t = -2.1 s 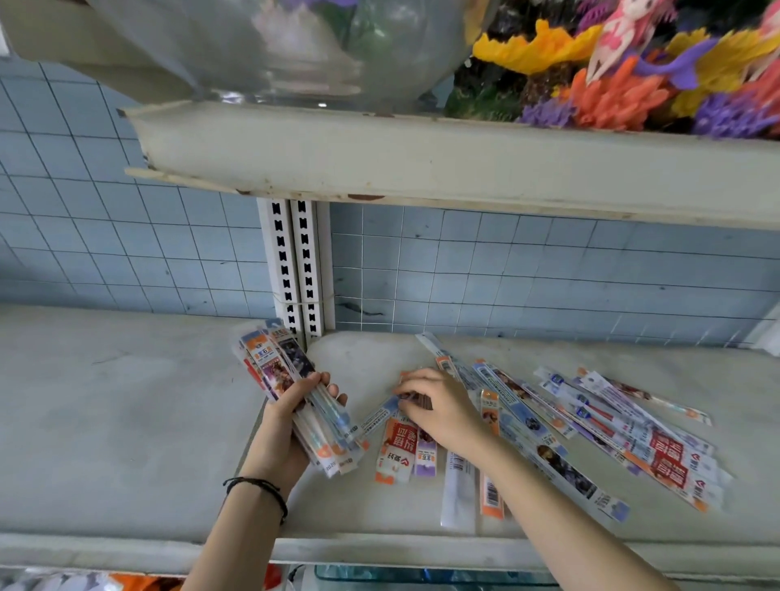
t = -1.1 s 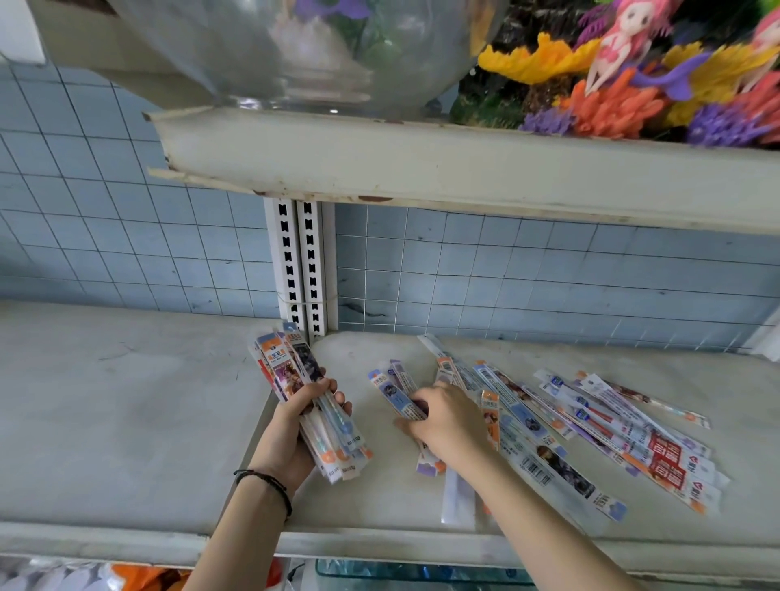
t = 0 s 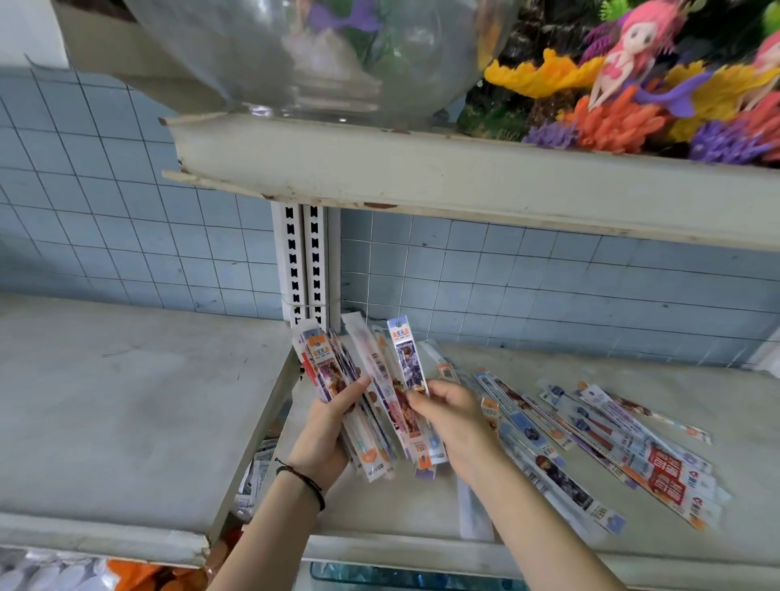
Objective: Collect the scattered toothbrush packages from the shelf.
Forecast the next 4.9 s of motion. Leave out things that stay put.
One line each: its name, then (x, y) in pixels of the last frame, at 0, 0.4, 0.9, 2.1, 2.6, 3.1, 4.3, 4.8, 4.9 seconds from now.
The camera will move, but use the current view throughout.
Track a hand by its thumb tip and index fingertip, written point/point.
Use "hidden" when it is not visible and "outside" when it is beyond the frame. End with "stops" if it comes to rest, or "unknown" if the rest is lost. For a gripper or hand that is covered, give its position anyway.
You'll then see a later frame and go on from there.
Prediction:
thick bundle of toothbrush packages: (342, 400) (343, 401) (352, 405) (341, 398) (315, 392) (323, 396) (379, 431) stops
blue-topped cartoon package: (414, 380) (410, 394) (414, 386) (406, 391) (427, 414) (449, 410) (456, 349) (440, 332) (440, 334)
orange-topped cartoon package: (406, 408) (398, 419) (395, 408) (377, 434) (356, 411) (369, 397) (391, 402) (411, 410) (409, 410)
left hand: (374, 382)/(376, 372) (376, 390)/(378, 378) (383, 391)/(382, 380) (372, 387)/(369, 377) (336, 376)/(333, 369) (343, 373)/(343, 363) (375, 383)/(414, 406) (411, 448)/(420, 427) (404, 436)/(413, 417)
right hand: (408, 397)/(402, 401) (400, 408)/(402, 418) (401, 398)/(397, 398) (392, 407)/(390, 405) (371, 445)/(405, 424) (396, 428)/(421, 402) (422, 389)/(430, 349) (398, 363)/(418, 333) (395, 343)/(414, 328)

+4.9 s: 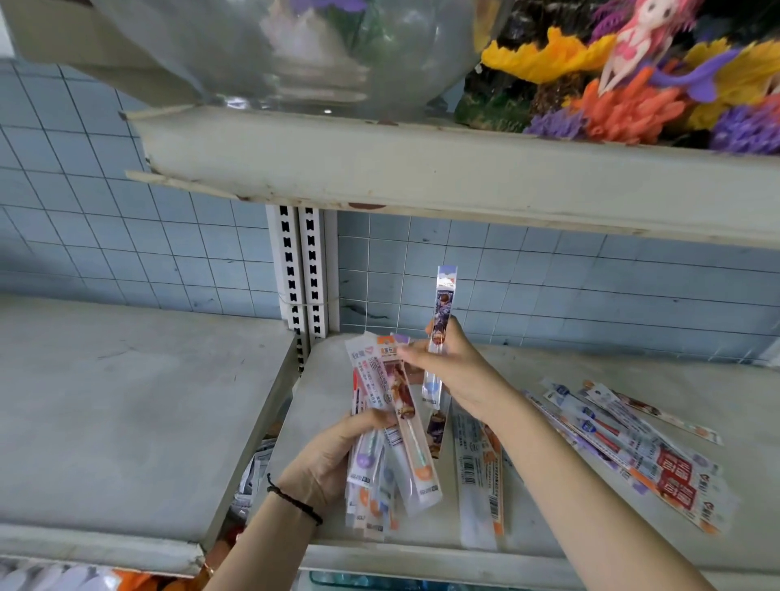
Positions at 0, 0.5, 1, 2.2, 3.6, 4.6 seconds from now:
thick bundle of toothbrush packages: (380, 436) (370, 421) (367, 416) (356, 416) (359, 416) (395, 392)
blue-topped cartoon package: (440, 334) (418, 346) (404, 404) (369, 406) hidden hidden
orange-topped cartoon package: (408, 414) (390, 410) (383, 406) hidden hidden hidden
purple cartoon package: (436, 434) (436, 434) (436, 434) (435, 433) (387, 415) hidden
left hand: (402, 442)/(413, 420) (393, 425)/(401, 412) (388, 412)/(396, 392) (383, 421)/(380, 396) (396, 411)/(397, 382) (423, 432)/(419, 403)
right hand: (393, 345)/(414, 328) (402, 324)/(392, 339) (386, 387)/(394, 379) (417, 425)/(437, 418) (382, 389)/(393, 391) (368, 348)/(388, 299)

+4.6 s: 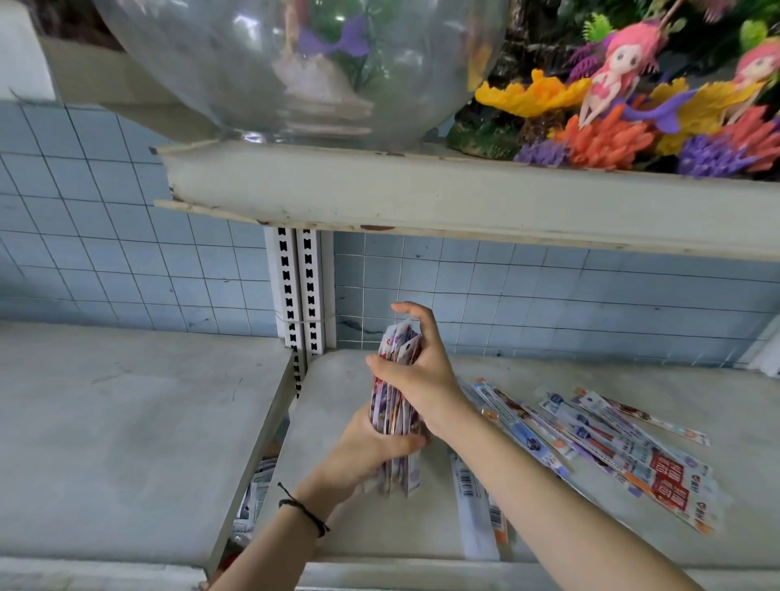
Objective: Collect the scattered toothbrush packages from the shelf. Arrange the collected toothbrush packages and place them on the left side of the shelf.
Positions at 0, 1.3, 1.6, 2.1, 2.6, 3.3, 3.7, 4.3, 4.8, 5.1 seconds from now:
thick bundle of toothbrush packages: (396, 405) (290, 415) (191, 412) (190, 417) (182, 412) (173, 410) stops
clear white barcode package: (473, 506) (473, 506) (473, 506) (473, 506) (473, 506) (473, 506) (507, 488) (473, 433) (449, 395) (411, 382)
orange barcode package: (497, 518) (497, 518) (497, 518) (497, 518) (497, 518) (497, 518) (497, 518) (520, 484) (518, 474) (532, 456)
left hand: (425, 444)/(419, 415) (302, 437)/(289, 369) (190, 433)/(196, 357) (181, 410)/(180, 364) (150, 381)/(176, 354) (428, 457)/(413, 436) (481, 476)/(455, 429) (435, 445)/(432, 444) (424, 410)/(426, 401) (388, 389)/(402, 385)
right hand: (369, 362)/(387, 314) (285, 338)/(297, 338) (198, 340)/(213, 325) (188, 344)/(194, 342) (206, 359)/(215, 345) (462, 444)/(457, 412) (494, 459)/(497, 443) (476, 452)/(480, 408) (471, 421)/(467, 401) (487, 401)/(490, 379)

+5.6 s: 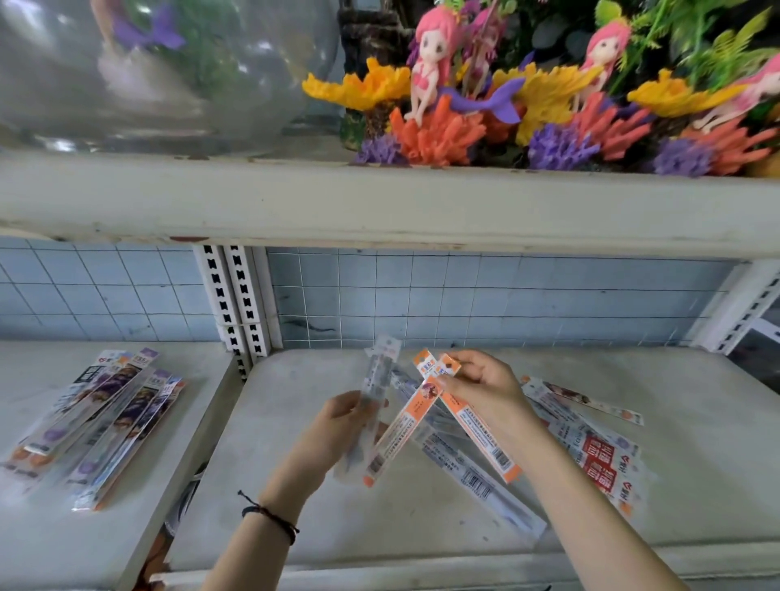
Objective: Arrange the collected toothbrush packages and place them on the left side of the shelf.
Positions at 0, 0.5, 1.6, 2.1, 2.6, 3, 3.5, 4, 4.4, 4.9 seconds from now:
clear white barcode package: (370, 400) (367, 402) (366, 414) (363, 416) (376, 426) (374, 419) (345, 407) (349, 412) (349, 415) (344, 417)
orange barcode package: (469, 418) (436, 413) (368, 416) (364, 419) (371, 416) (362, 414) hidden hidden hidden hidden
orange barcode package: (406, 423) (364, 421) (353, 404) (348, 401) hidden hidden hidden hidden hidden hidden
purple-topped dark cartoon package: hidden hidden hidden hidden hidden (434, 382) (363, 392) (337, 406) stops
clear white barcode package: (478, 483) (478, 483) (466, 469) (436, 423) (406, 427) (397, 424) (349, 412) hidden hidden hidden
light blue package: hidden hidden hidden hidden hidden (438, 414) (438, 414) (398, 388) (397, 389) (390, 400)
left hand: (374, 399)/(385, 410) (374, 408)/(385, 404) (371, 403)/(382, 407) (374, 407)/(385, 404) (413, 443)/(403, 422) (385, 425)/(387, 417) (360, 399)/(370, 394) (353, 397)/(365, 405) (338, 390)/(363, 402) (334, 393)/(359, 404)
right hand: (435, 384)/(437, 362) (421, 366)/(428, 347) (422, 448)/(426, 426) (416, 383)/(412, 374) (386, 376)/(389, 373) (439, 358)/(436, 364) (400, 417)/(407, 418) (420, 405)/(424, 403) (387, 408)/(416, 404) (403, 415)/(403, 409)

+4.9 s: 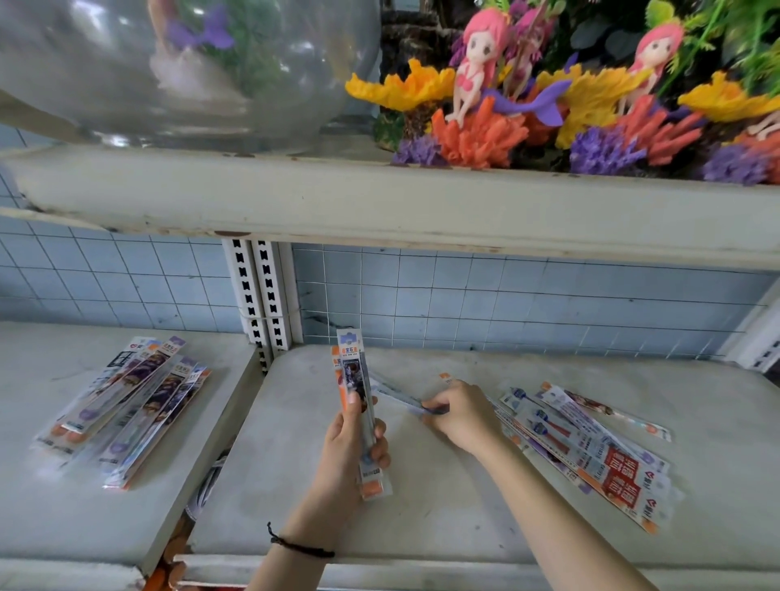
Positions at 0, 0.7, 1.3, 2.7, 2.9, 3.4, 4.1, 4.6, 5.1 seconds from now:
clear white barcode package: (363, 414) (362, 413) (340, 407) (358, 404) (367, 407) (404, 429) (506, 431) (520, 438) (537, 435)
purple-topped dark cartoon package: (360, 402) (357, 400) (340, 395) (359, 394) (371, 395) hidden hidden hidden hidden
light blue package: (408, 400) (413, 433) (415, 417) (394, 399) (426, 372) (404, 436) (504, 428) (521, 438) (538, 437)
white packages with red labels: (592, 452) (592, 452) (592, 452) (592, 452) (592, 452) (592, 452) (634, 462) (663, 459) (662, 431)
left hand: (354, 390)/(377, 402) (355, 389)/(375, 404) (365, 392)/(368, 405) (394, 414)/(383, 386) (356, 389)/(391, 388) (432, 439)/(434, 430) (528, 411)/(524, 411) (553, 427)/(537, 419) (565, 423)/(574, 421)
right hand: (420, 416)/(421, 410) (400, 426)/(414, 415) (411, 417)/(405, 392) (430, 393)/(438, 387) (458, 378)/(462, 371) (420, 392)/(421, 375) (577, 469)/(568, 438) (578, 443)/(583, 436) (591, 405)/(573, 404)

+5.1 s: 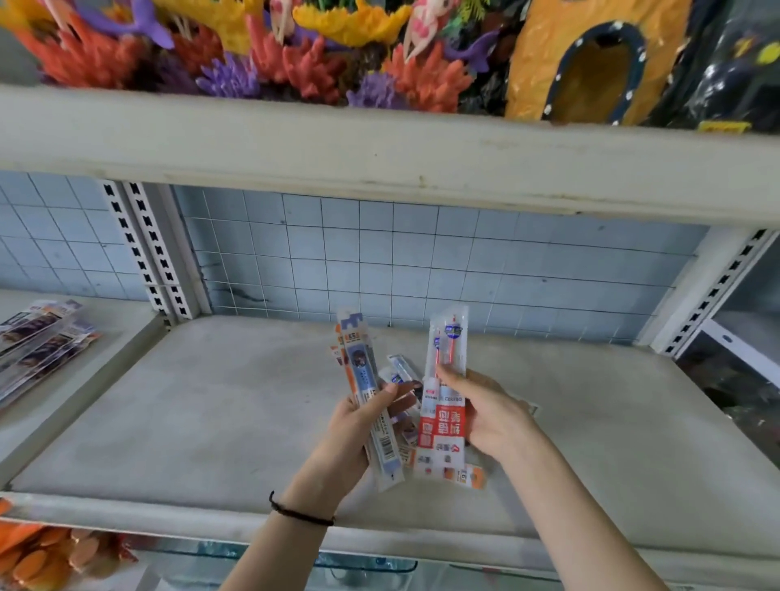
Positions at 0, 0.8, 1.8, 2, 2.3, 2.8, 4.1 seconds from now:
clear white barcode package: (369, 400) (379, 412) (360, 399) (360, 398) (361, 398) (417, 410) (395, 397)
light blue package: (372, 402) (375, 401) (345, 392) (343, 391) (344, 392) (405, 400) (381, 391)
white packages with red labels: (445, 392) (438, 407) (370, 388) (369, 387) (368, 388) (435, 400) (408, 386)
purple cartoon package: hidden hidden (422, 397) (412, 386) (442, 365) (449, 397) (425, 386)
clear pinkish barcode package: hidden (511, 433) (511, 433) (511, 433) (511, 433) hidden (473, 383)
left hand: (397, 390)/(411, 389) (413, 406)/(421, 402) (382, 377)/(386, 370) (379, 372)/(378, 378) (382, 376)/(381, 376) (444, 396)/(448, 385) (416, 379)/(419, 367)
right hand: (429, 373)/(425, 374) (464, 359)/(464, 368) (423, 404)/(440, 415) (428, 413)/(438, 410) (455, 366)/(458, 369) (445, 353)/(451, 368) (450, 399)/(449, 395)

